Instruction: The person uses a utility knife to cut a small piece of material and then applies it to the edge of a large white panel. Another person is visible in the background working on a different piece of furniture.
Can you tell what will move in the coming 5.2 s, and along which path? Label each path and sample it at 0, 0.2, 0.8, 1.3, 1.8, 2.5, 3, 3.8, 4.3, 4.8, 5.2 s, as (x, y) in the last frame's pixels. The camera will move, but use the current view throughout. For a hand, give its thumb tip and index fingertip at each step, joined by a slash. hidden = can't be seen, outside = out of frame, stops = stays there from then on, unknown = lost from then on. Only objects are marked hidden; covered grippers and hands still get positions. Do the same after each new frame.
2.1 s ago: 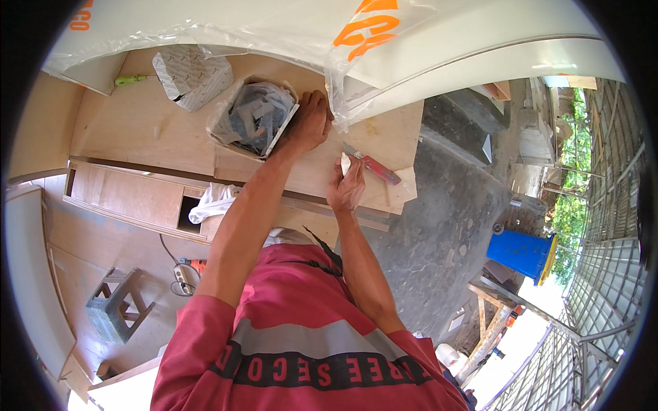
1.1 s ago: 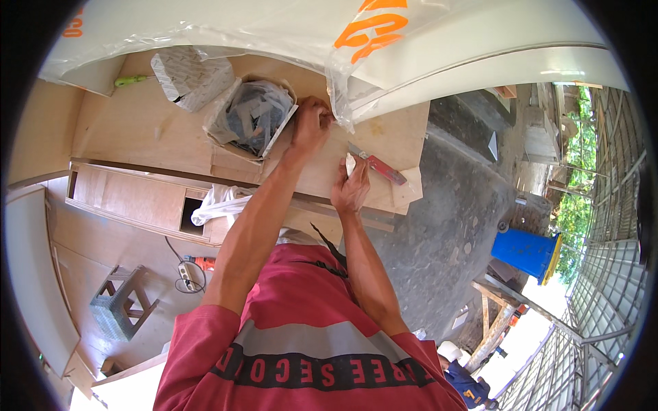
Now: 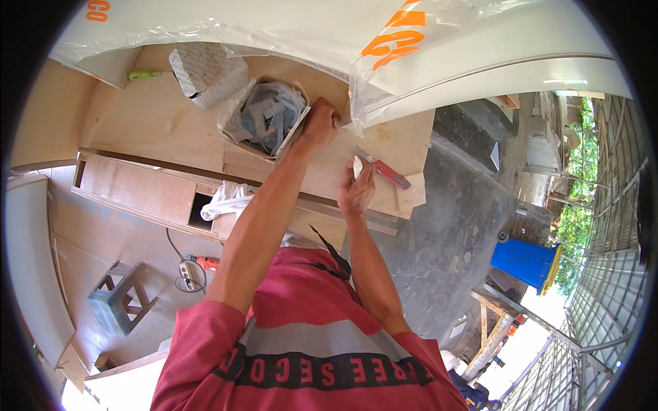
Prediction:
small white glue bottle: (358, 165) (358, 166) (357, 166) (355, 166) (355, 166) (359, 167) (359, 167) (371, 173) (370, 171) (363, 168) (354, 164)
left hand: (334, 118)/(336, 120) (337, 122)/(338, 120) (338, 119)/(341, 108) (331, 121)/(339, 113) (335, 119)/(341, 104) (350, 134)/(344, 130) (354, 133)/(347, 129) (366, 153)/(364, 148) (364, 122)/(348, 113) (348, 131)/(332, 122) (347, 180)/(339, 161)
right hand: (350, 166)/(358, 159) (352, 163)/(361, 158) (349, 165)/(359, 160) (348, 165)/(357, 161) (348, 165)/(357, 160) (351, 165)/(359, 160) (351, 165)/(360, 160) (364, 167)/(372, 164) (362, 166)/(371, 165) (357, 164)/(366, 161) (340, 162)/(360, 152)

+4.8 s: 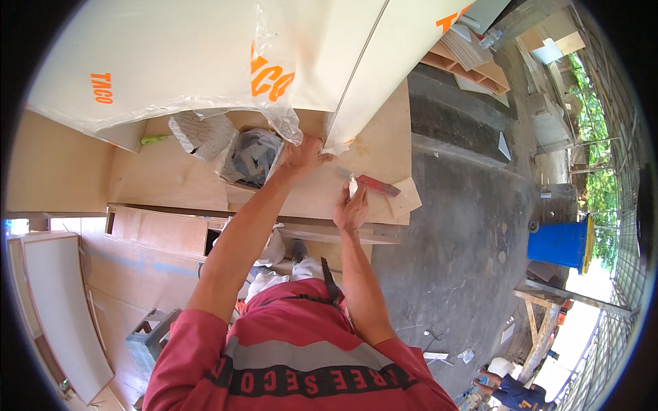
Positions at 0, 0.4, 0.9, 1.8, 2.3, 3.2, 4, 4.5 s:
small white glue bottle: (353, 186) (340, 183) (276, 180) (246, 220) (229, 221) (314, 161) (306, 146) (311, 150)
left hand: (331, 156)/(315, 152) (333, 198)/(324, 183) (279, 191)/(278, 190) (243, 227)/(247, 225) (229, 228)/(237, 225) (316, 169)/(316, 159) (308, 148)/(308, 139) (316, 153)/(319, 144)
right hand: (346, 184)/(354, 179) (328, 185)/(344, 171) (334, 149)/(344, 138) (348, 120)/(351, 118) (358, 121)/(364, 121) (355, 119)/(357, 122) (367, 192)/(374, 186) (366, 192)/(373, 186)

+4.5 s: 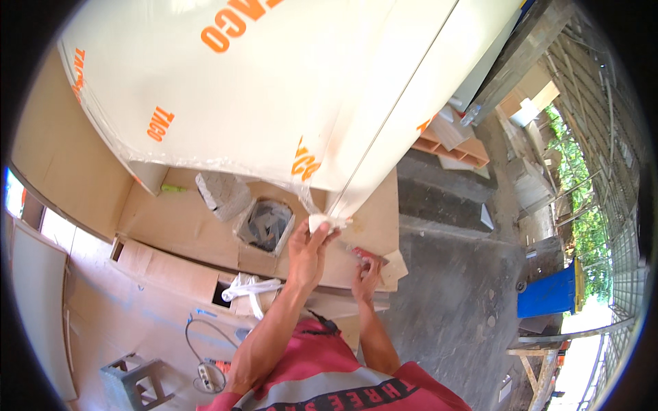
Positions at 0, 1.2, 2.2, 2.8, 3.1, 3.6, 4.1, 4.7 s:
small white glue bottle: (321, 221) (312, 204) (317, 196) stops
left hand: (324, 224)/(326, 217) (314, 206)/(313, 198) (320, 196)/(315, 193) (322, 196)/(317, 193) (324, 199)/(318, 194) stops

